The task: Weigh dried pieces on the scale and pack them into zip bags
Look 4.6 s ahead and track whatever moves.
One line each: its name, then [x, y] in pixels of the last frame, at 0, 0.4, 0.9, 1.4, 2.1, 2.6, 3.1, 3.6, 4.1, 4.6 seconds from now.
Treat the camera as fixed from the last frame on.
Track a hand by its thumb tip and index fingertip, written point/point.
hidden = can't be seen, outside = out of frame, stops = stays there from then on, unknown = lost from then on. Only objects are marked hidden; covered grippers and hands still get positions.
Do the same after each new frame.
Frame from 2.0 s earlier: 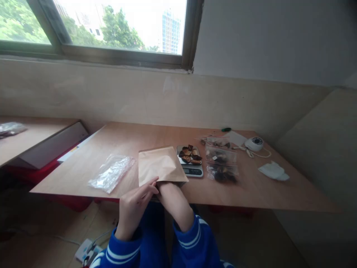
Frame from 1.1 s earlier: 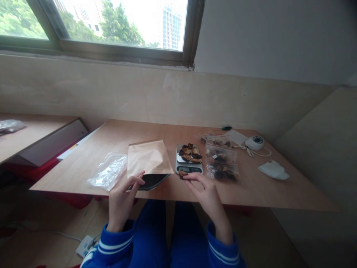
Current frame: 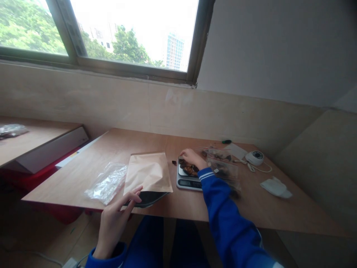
brown kraft paper pouch: [148, 176] [147, 176] [147, 173] [150, 170] [151, 169] [150, 157] stops
clear zip bag with red seal: hidden hidden hidden hidden hidden [115, 176] [146, 169] [176, 193] [163, 183] [165, 191]
small dried brown piece: [174, 162] [184, 163] [201, 165] [198, 187] [161, 186] hidden hidden hidden hidden hidden
left hand: [137, 199]/[137, 203] [135, 199]/[134, 204] [137, 197]/[137, 201] [143, 195]/[142, 199] [148, 189]/[148, 192] [121, 185]/[119, 180] [142, 188]/[141, 181] [170, 204]/[170, 189] [156, 188]/[154, 189] [159, 186]/[157, 188]
right hand: [184, 156]/[180, 157] [175, 161]/[172, 162] [202, 167]/[200, 166] [201, 191]/[198, 189] [162, 199]/[160, 187] [169, 205]/[161, 205] [163, 199]/[160, 189] [174, 197]/[176, 201] [192, 183]/[190, 180] [199, 174]/[197, 170]

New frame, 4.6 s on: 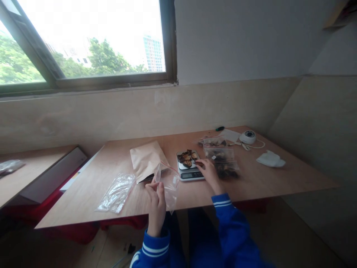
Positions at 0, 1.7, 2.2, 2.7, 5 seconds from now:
right hand: [198, 165]/[195, 162] [183, 163]/[180, 159] [188, 161]/[185, 161] [188, 159]/[186, 158] [192, 158]/[189, 158]

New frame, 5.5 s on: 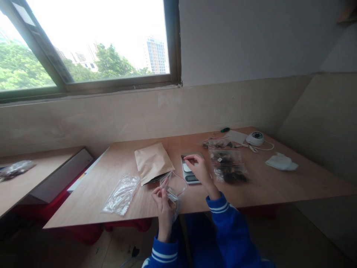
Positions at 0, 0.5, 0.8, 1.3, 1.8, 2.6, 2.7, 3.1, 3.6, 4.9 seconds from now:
clear zip bag with red seal: hidden [173, 195] [172, 197] [167, 198] [176, 199] [189, 193] [189, 193] [193, 196] [192, 199] [191, 199]
pile of dried brown pieces: [183, 175] [173, 205] [172, 206] [169, 202] [177, 201] [191, 195] [191, 196] [194, 199] [193, 203] [192, 202]
right hand: [187, 161]/[184, 161] [184, 161]/[180, 156] [190, 160]/[186, 160] [172, 181]/[166, 176] [189, 175]/[183, 169] [207, 175]/[203, 175] [206, 176]/[202, 176] [212, 177]/[208, 179] [213, 179]/[208, 181] [206, 180]/[202, 182]

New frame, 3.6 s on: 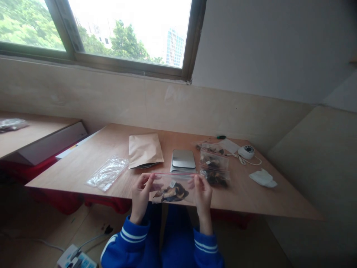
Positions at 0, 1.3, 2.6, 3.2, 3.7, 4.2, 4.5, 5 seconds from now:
left hand: [155, 175]/[155, 178] [158, 178]/[158, 181] [160, 178]/[159, 180] [161, 180]/[159, 183] [161, 181]/[161, 178] [162, 182]/[161, 182] stops
right hand: [196, 176]/[191, 178] [190, 175]/[186, 177] [189, 179]/[184, 180] [187, 180]/[187, 183] [182, 182]/[180, 181] [179, 185]/[179, 184] stops

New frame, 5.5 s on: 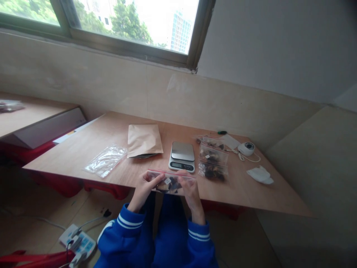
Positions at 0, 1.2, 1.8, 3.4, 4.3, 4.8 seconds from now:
brown kraft paper pouch: [144, 141] [144, 141] [144, 141] [143, 139] [155, 149] [154, 154]
clear zip bag with red seal: [170, 183] [167, 182] [167, 182] [210, 161] stops
pile of dried brown pieces: [169, 185] [167, 184] [167, 185] [209, 163] [211, 165] [211, 165]
left hand: [165, 175]/[164, 175] [166, 177]/[168, 176] [165, 174]/[164, 174] [143, 155]/[145, 149] [158, 156]/[161, 153] [161, 168]/[166, 165]
right hand: [179, 177]/[176, 176] [172, 174]/[170, 173] [169, 174]/[168, 172] [205, 164]/[213, 156] [157, 157]/[154, 156] unknown

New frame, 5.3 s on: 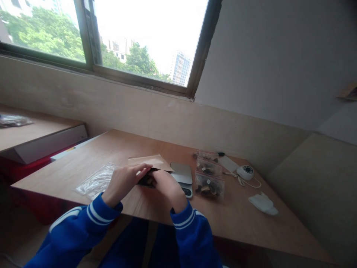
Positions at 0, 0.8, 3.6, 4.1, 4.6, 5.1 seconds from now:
brown kraft paper pouch: [149, 166] [148, 165] [153, 169] [155, 162] [151, 158] [149, 163]
tan curled dried piece: [150, 180] [157, 175] [180, 171] stops
left hand: [147, 170]/[149, 167] [148, 166]/[149, 164] [153, 182]/[154, 180] [157, 168]/[157, 167] [149, 165]/[150, 165] [145, 175]/[146, 172]
right hand: [153, 176]/[146, 177] [159, 174]/[153, 164] [149, 182]/[141, 181] [160, 177]/[151, 172] [184, 173]/[179, 168] [185, 171]/[182, 166]

